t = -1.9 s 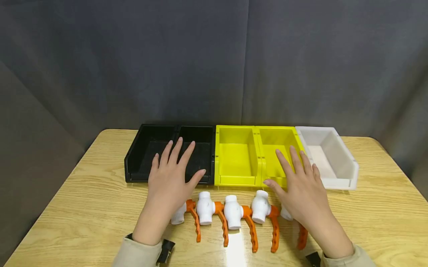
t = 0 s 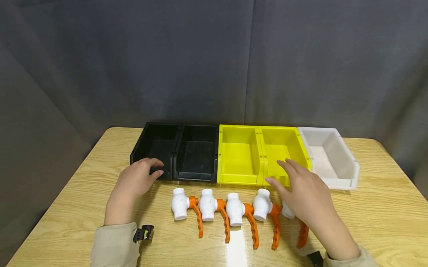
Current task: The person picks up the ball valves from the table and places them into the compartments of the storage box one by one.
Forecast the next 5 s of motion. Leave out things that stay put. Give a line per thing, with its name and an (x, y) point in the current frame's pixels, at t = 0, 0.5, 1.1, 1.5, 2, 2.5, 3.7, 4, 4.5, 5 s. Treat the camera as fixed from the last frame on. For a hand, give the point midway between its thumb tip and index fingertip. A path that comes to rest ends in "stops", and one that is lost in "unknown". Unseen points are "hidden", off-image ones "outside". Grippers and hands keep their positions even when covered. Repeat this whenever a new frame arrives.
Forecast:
white ball valve with orange handle: (292, 213) (292, 213) (292, 213) (293, 213) (294, 214) (296, 209) (313, 178) (322, 170) (333, 158) (339, 153)
right hand: (269, 168) (280, 187) (278, 201) (281, 209) (280, 206) (277, 202) (301, 175) (310, 168) (319, 158) (323, 152)

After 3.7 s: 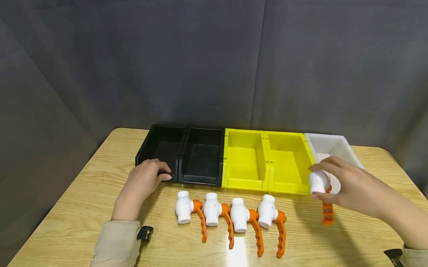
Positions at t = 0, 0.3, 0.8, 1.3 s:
white ball valve with orange handle: (322, 185) (332, 178) (343, 166) (348, 160)
right hand: (308, 181) (317, 174) (326, 164) (330, 159)

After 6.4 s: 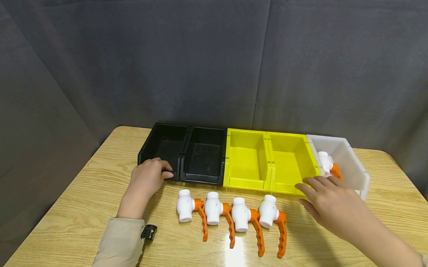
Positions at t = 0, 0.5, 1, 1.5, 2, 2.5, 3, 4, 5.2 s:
white ball valve with orange handle: (272, 214) (272, 214) (272, 214) (272, 214) (272, 214) (271, 214) (272, 215) (278, 219) (296, 193)
right hand: (295, 188) (287, 195) (276, 200) (267, 203) (261, 207) (258, 208) (260, 209) (265, 211) (283, 189)

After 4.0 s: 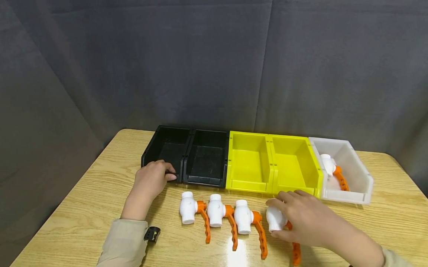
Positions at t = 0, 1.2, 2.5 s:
white ball valve with orange handle: (281, 222) (299, 195) (307, 160)
right hand: (268, 213) (285, 191) (292, 159)

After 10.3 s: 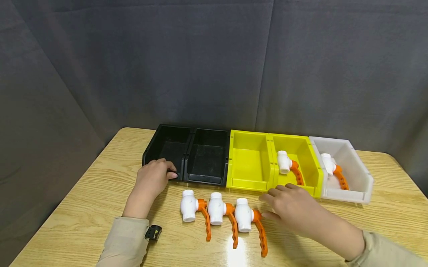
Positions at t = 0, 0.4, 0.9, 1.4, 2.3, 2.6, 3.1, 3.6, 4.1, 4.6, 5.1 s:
white ball valve with orange handle: (248, 217) (248, 217) (248, 217) (248, 217) (247, 218) (247, 218) (248, 219) (250, 219) (254, 217) (256, 212) (257, 204)
right hand: (260, 204) (253, 209) (244, 212) (239, 213) (236, 215) (236, 214) (237, 215) (239, 216) (244, 214) (246, 210) (250, 202)

